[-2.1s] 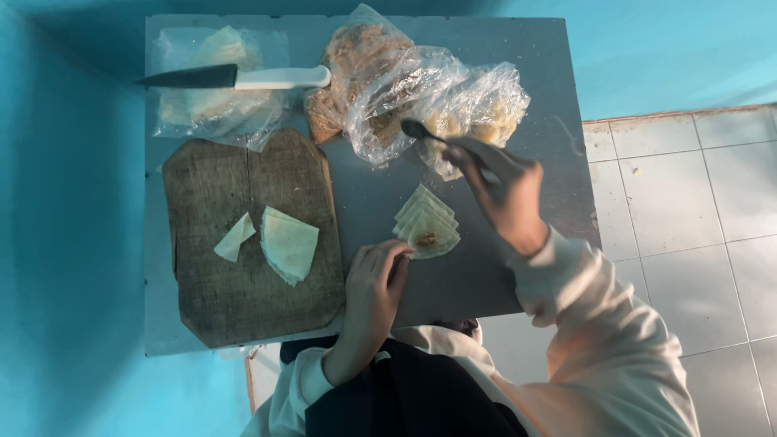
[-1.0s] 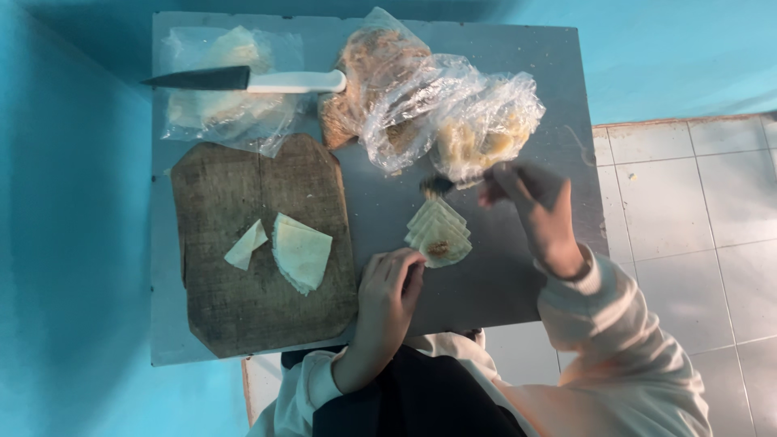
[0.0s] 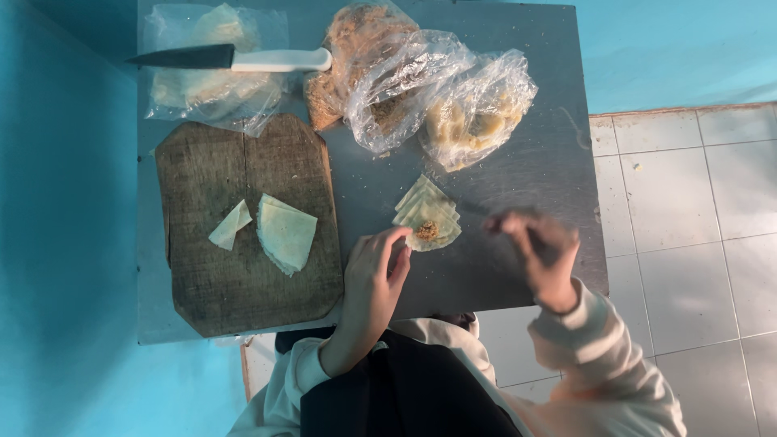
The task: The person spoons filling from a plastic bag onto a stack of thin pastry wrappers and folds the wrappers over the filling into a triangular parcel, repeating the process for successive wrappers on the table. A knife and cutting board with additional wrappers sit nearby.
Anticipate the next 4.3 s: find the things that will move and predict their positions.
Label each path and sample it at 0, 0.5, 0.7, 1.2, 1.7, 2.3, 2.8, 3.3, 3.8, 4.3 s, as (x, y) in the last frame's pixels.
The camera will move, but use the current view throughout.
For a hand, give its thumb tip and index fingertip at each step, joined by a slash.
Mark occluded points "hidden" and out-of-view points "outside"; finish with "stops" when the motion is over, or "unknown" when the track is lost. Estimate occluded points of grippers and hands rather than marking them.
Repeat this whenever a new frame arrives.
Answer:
small black spoon: (483, 212) (413, 105) stops
left hand: (407, 252)/(406, 227) (413, 249)/(403, 232) (416, 251)/(412, 234) (417, 250)/(413, 230) (424, 248)/(410, 234) (417, 253)/(420, 231) (415, 257)/(417, 237) (402, 263)/(419, 229) (405, 263)/(419, 236) (423, 263)/(420, 239)
right hand: (509, 222)/(500, 218) (443, 151)/(449, 111) (466, 210)/(472, 205) (455, 240)/(463, 227) (436, 243)/(445, 224) (438, 245)/(440, 230) (439, 252)/(433, 233) (438, 252)/(431, 232) (445, 256)/(439, 238) (449, 255)/(440, 236)

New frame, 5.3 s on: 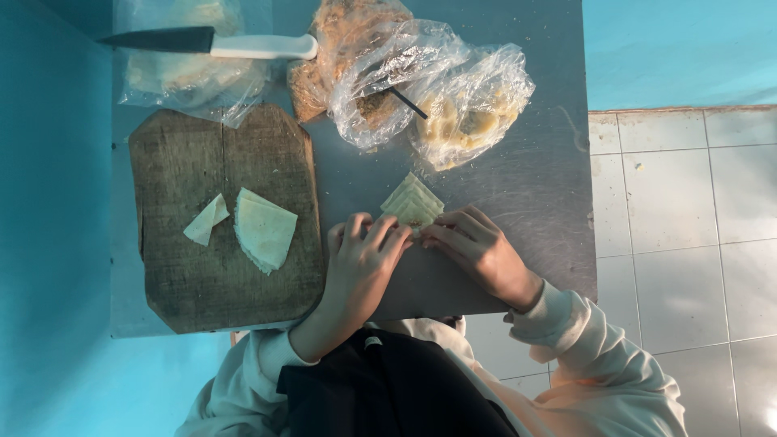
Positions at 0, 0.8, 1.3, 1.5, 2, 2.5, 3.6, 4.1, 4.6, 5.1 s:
left hand: (408, 246)/(406, 230) (407, 251)/(407, 236) (408, 250)/(402, 239) (408, 241)/(399, 234) (406, 240)/(398, 232) (404, 242)/(401, 233) (406, 229)/(391, 227) (403, 233)/(408, 223) (405, 232)/(408, 224) (412, 233)/(409, 223)
right hand: (433, 250)/(427, 230) (442, 255)/(429, 231) (433, 245)/(428, 229) (433, 241)/(430, 224) (432, 239)/(433, 225) (436, 244)/(432, 228) (431, 222)/(435, 213) (432, 221)/(430, 210) (435, 235)/(431, 217) (433, 235)/(430, 219)

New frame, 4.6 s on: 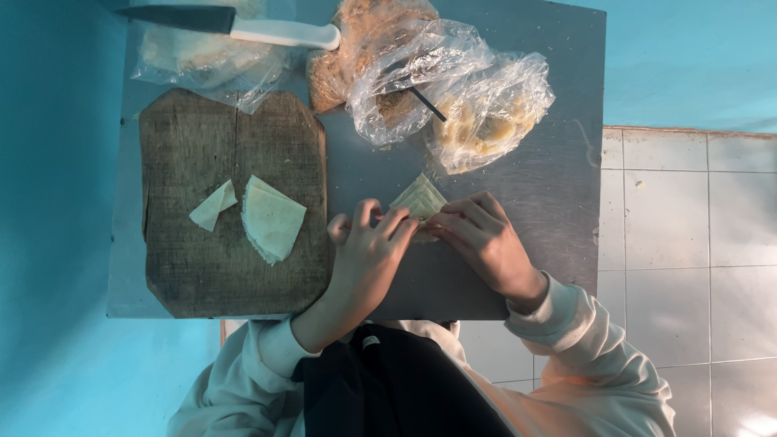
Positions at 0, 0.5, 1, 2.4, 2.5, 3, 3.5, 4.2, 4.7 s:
small black spoon: (422, 100) (422, 100) (422, 100) (443, 210) (445, 211) (446, 214) (457, 112) (427, 97) (427, 97)
right hand: (438, 236)/(436, 218) (436, 236)/(435, 220) (429, 128)/(444, 98) (481, 210)/(472, 200) (482, 211)/(475, 201) (481, 218)/(472, 208) (485, 125)/(481, 112) (446, 237)/(439, 223) (440, 229)/(433, 215)

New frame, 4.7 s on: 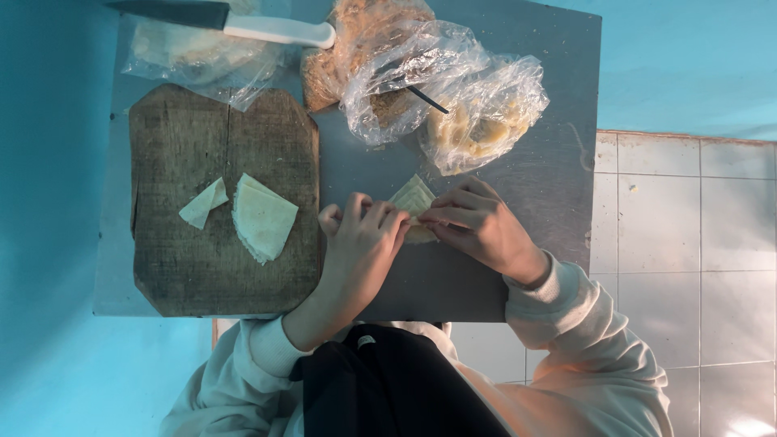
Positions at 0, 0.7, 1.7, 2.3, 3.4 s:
thin pastry wrapper: (414, 217) (412, 214) (415, 209) (414, 202) (413, 189)
left hand: (406, 226)/(402, 220) (405, 222)/(402, 217) (405, 219)/(407, 207) (402, 219)/(406, 202) (401, 221)/(397, 203)
right hand: (434, 230)/(427, 216) (430, 227)/(422, 212) (427, 225)/(420, 207) (428, 220)/(421, 199) (428, 201)/(426, 181)

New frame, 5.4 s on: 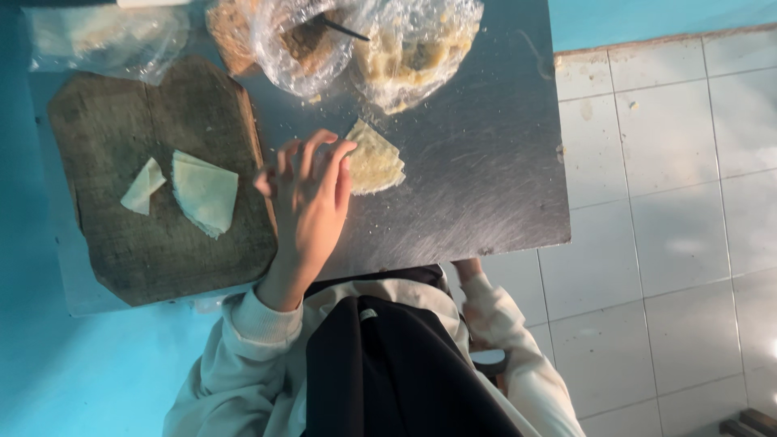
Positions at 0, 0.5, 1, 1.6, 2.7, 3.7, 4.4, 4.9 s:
small black spoon: (339, 28) (339, 28) (339, 28) (306, 27) (333, 26) (342, 22) (418, 142) (406, 158)
left hand: (345, 166)/(350, 148) (355, 185)/(340, 169) (363, 185)/(355, 178) (374, 191)/(367, 168) (384, 196)/(376, 178) (378, 197)/(372, 183) (362, 198)/(362, 175) (368, 182)/(362, 171)
right hand: (442, 195)/(431, 180) (475, 292)/(459, 282) (391, 71)/(388, 36) (335, 45)/(329, 22) (377, 44)/(370, 28) (385, 38)/(374, 27) (467, 134)/(456, 133) (451, 152)/(442, 150)

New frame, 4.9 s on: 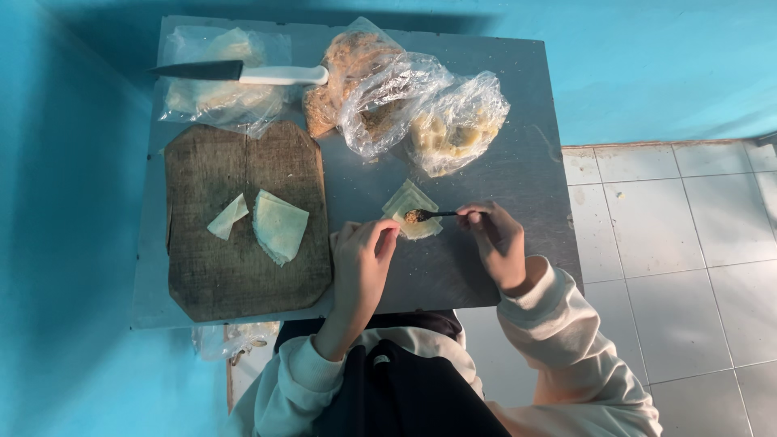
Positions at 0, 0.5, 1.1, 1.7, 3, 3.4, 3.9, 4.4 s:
small black spoon: (439, 214) (437, 218) (449, 229) (442, 209) (429, 163) (399, 115) (406, 113) (397, 113)
right hand: (471, 215)/(463, 213) (471, 226)/(465, 223) (485, 225)/(477, 226) (476, 219)/(468, 213) (463, 173)/(460, 168) (414, 121)/(410, 107) (426, 112)/(422, 102) (422, 113)/(414, 106)

